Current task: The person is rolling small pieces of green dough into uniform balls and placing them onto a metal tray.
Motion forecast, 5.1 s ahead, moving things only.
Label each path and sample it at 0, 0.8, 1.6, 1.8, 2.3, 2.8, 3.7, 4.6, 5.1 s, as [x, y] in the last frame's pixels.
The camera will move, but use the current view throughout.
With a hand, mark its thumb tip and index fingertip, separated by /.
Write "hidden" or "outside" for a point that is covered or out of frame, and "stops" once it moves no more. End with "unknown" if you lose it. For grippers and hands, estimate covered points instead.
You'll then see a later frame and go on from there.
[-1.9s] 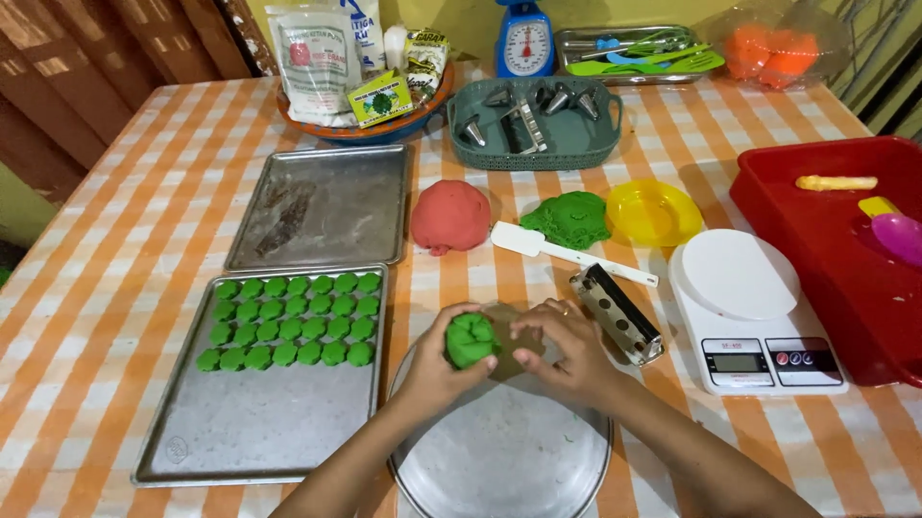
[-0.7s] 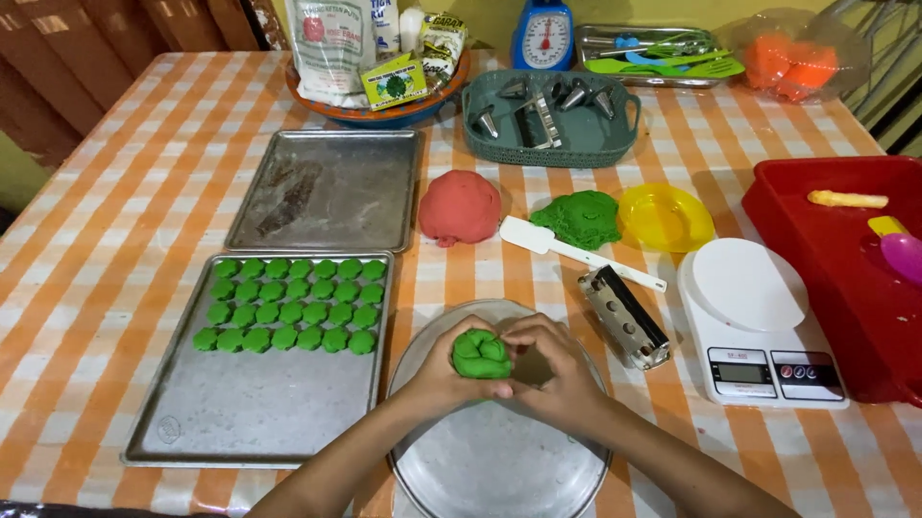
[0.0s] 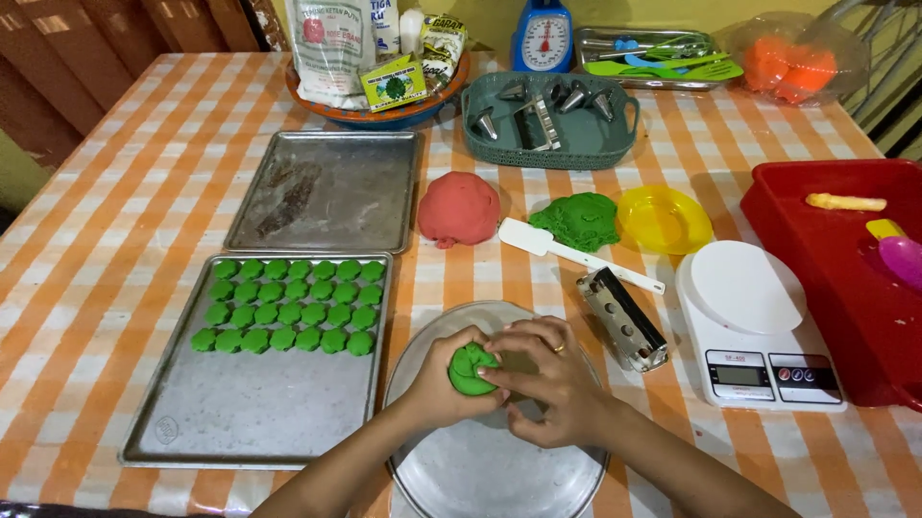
hand-sized green dough ball: [473, 370] [474, 383] [486, 382] [485, 380] [479, 360] [508, 351] [500, 359] [504, 374] [504, 374]
left hand: [508, 392]/[493, 364] [511, 405]/[489, 383] [509, 395]/[505, 377] [510, 389]/[498, 373] [508, 370]/[492, 343] [509, 363]/[501, 325] [514, 383]/[513, 340] [499, 356]/[504, 349] [492, 356]/[492, 354]
right hand: [507, 401]/[480, 376] [502, 406]/[474, 374] [511, 414]/[474, 388] [512, 405]/[479, 384] [501, 395]/[487, 349] [507, 371]/[504, 322] [500, 378]/[492, 361] [508, 357]/[505, 350] [501, 358]/[496, 352]

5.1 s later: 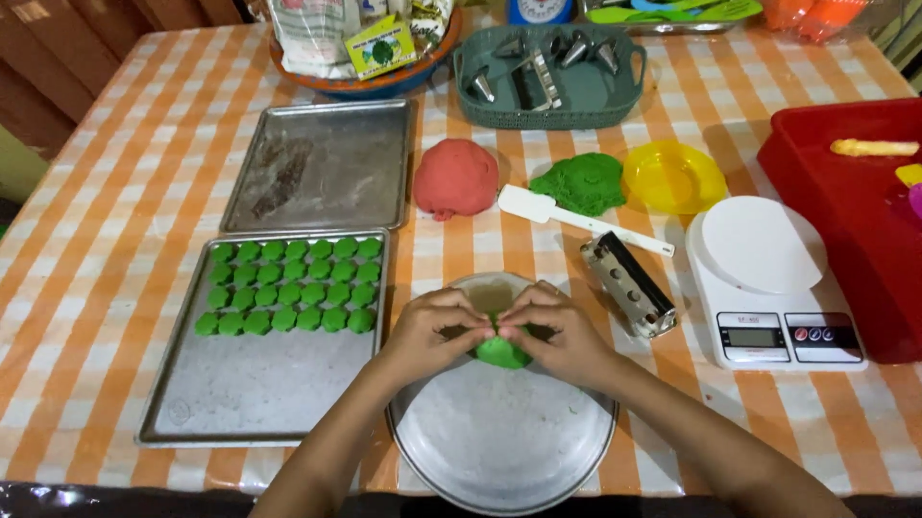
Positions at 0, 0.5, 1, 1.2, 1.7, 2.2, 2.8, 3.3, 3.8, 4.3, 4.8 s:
hand-sized green dough ball: [503, 348] [502, 340] [503, 329] [510, 323] [506, 329] [508, 327] [503, 333] [503, 331] [501, 327] [503, 343] [494, 355]
left hand: [490, 331]/[490, 329] [513, 376]/[503, 308] [503, 349]/[500, 308] [500, 342]/[496, 308] [504, 337]/[501, 301] [508, 337]/[509, 318] [507, 340]/[487, 312] [494, 336]/[510, 291] [507, 350]/[508, 286] [511, 383]/[511, 305] [519, 373]/[518, 327]
right hand: [500, 332]/[494, 326] [514, 377]/[503, 315] [509, 356]/[502, 301] [515, 347]/[509, 296] [506, 349]/[504, 309] [503, 348]/[501, 306] [504, 354]/[494, 310] [502, 347]/[495, 320] [518, 345]/[502, 300] [498, 368]/[502, 309] [504, 344]/[485, 329]

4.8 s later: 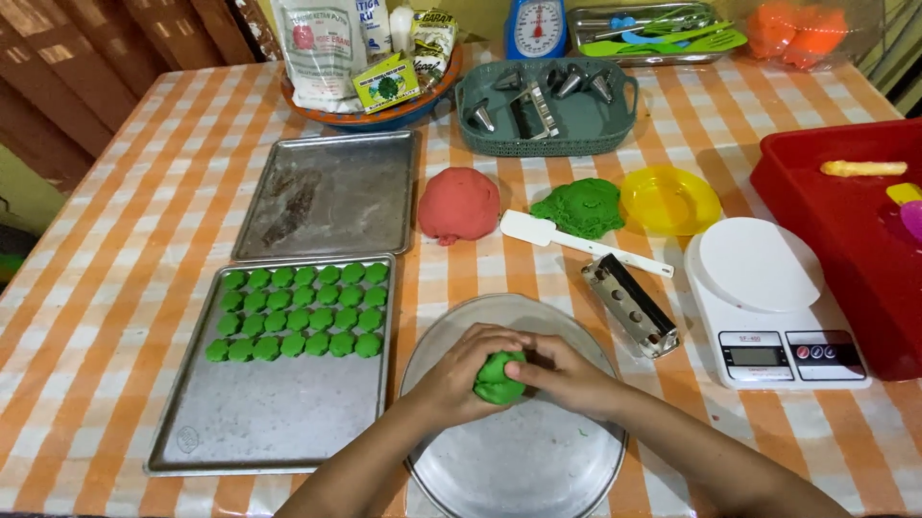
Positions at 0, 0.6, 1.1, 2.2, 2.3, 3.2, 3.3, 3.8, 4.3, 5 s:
hand-sized green dough ball: [498, 377] [511, 402] [497, 361] [506, 369] [509, 369] [506, 371] [510, 369] [495, 357] stops
left hand: [524, 395]/[521, 348] [528, 388]/[538, 371] [515, 370]/[512, 322] [511, 372]/[521, 350] [511, 370]/[522, 350] [516, 366]/[519, 357] [515, 366]/[516, 361] [513, 380]/[506, 332] [510, 392]/[510, 329] [512, 384]/[506, 329]
right hand: [508, 366]/[489, 351] [522, 390]/[487, 353] [508, 385]/[498, 330] [507, 379]/[539, 381] [509, 386]/[541, 375] [513, 382]/[545, 377] [517, 388]/[551, 372] [509, 369]/[531, 371] [508, 373]/[548, 368] [510, 370]/[546, 364]

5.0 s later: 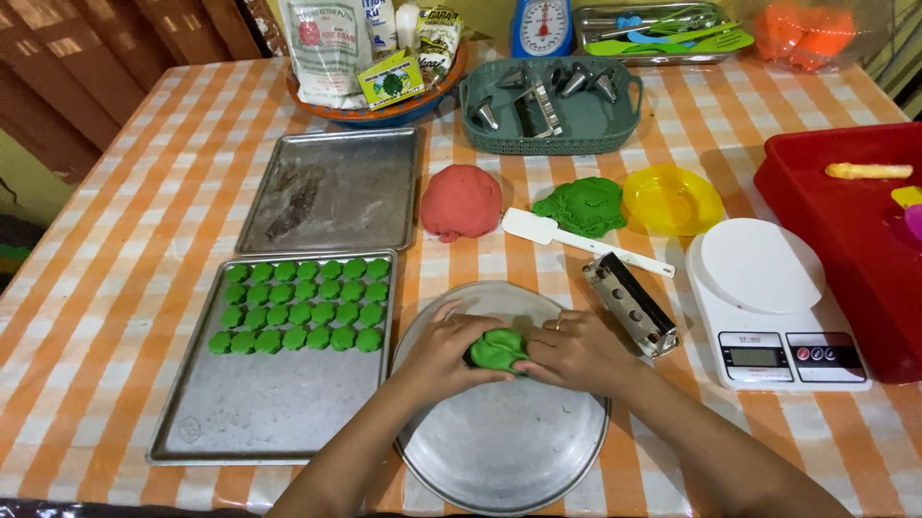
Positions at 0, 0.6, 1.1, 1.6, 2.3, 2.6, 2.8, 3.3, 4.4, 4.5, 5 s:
hand-sized green dough ball: [498, 350] [496, 366] [491, 360] [491, 363] [494, 364] [496, 362] [500, 360] [500, 360] [497, 365] [503, 366] [512, 369]
left hand: [512, 379]/[507, 325] [517, 381]/[526, 331] [509, 377]/[514, 332] [514, 369]/[519, 340] [509, 383]/[509, 350] [503, 380]/[511, 344] [506, 379]/[511, 339] [504, 381]/[511, 342] [516, 399]/[518, 344] [514, 388]/[515, 348] [508, 357]/[499, 359]
right hand: [511, 365]/[547, 360] [492, 385]/[532, 375] [504, 391]/[549, 366] [502, 381]/[530, 375] [500, 376]/[530, 369] [509, 365]/[525, 367] [511, 355]/[531, 366] [512, 367]/[524, 362] [509, 370]/[543, 369] [520, 362]/[545, 366] [498, 374]/[525, 358]

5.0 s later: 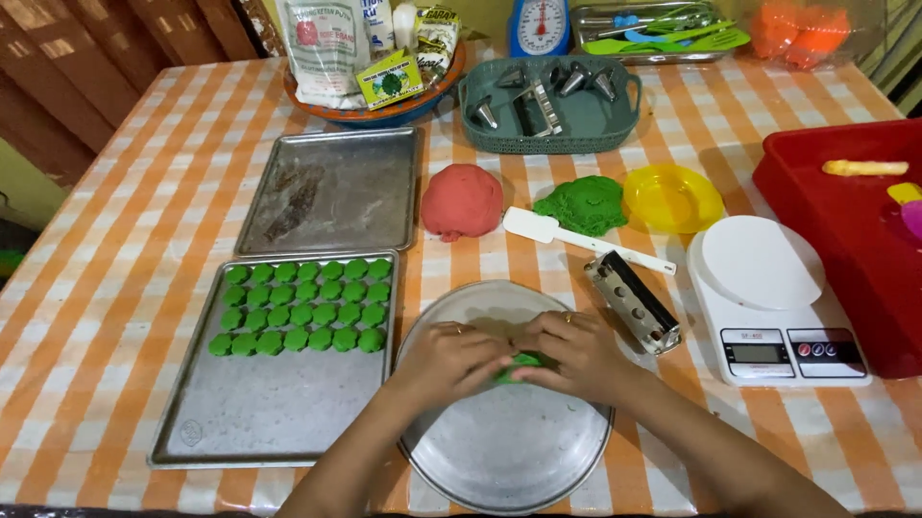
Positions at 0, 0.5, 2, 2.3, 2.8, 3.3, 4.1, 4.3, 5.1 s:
left hand: [513, 355]/[503, 357] [513, 355]/[515, 350] [525, 364]/[526, 360] [527, 376]/[527, 349] [499, 367]/[502, 341] [493, 371]/[505, 326] [514, 387]/[513, 340] [515, 391]/[513, 340] [524, 383]/[517, 355]
right hand: [503, 372]/[529, 356] [527, 342]/[531, 350] [536, 350]/[553, 350] [536, 346]/[552, 348] [539, 343]/[545, 345] [536, 342]/[543, 345] [522, 379]/[512, 353] [516, 371]/[511, 364] [510, 415]/[506, 364]

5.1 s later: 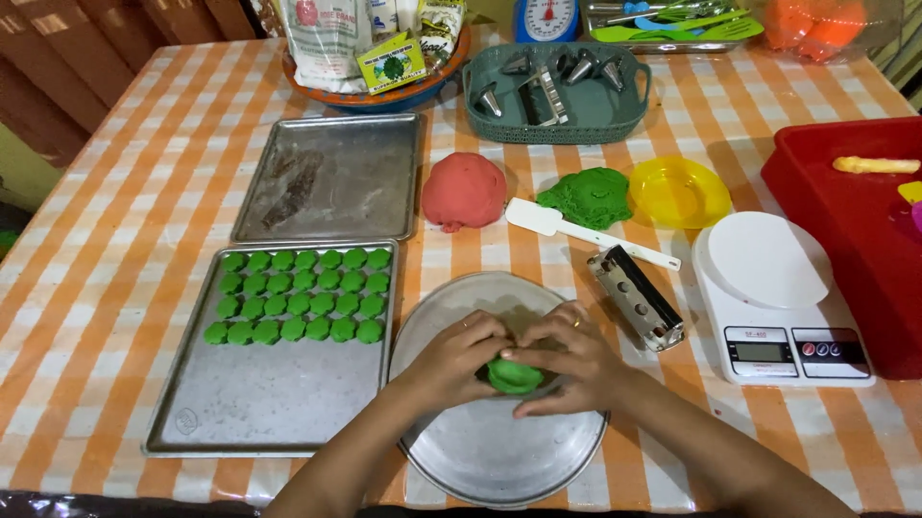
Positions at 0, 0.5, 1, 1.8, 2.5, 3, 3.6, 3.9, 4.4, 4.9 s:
hand-sized green dough ball: [513, 374] [497, 360] [499, 361] [498, 349] [496, 351] [495, 350] [495, 335] [501, 346] stops
left hand: [523, 380]/[516, 352] [516, 372]/[508, 349] [517, 378]/[517, 342] [508, 369]/[519, 326] [511, 377]/[522, 327] [509, 381]/[519, 325] [509, 364]/[507, 313] [512, 374]/[515, 315] [513, 374]/[516, 317] [516, 374]/[519, 322]
right hand: [509, 413]/[505, 361] [504, 379]/[509, 369] [512, 368]/[512, 362] [513, 358]/[511, 349] [510, 359]/[509, 344] [517, 359]/[521, 353] [524, 347]/[521, 319] [523, 339]/[520, 338] [527, 337]/[516, 340] [554, 319]/[522, 305]

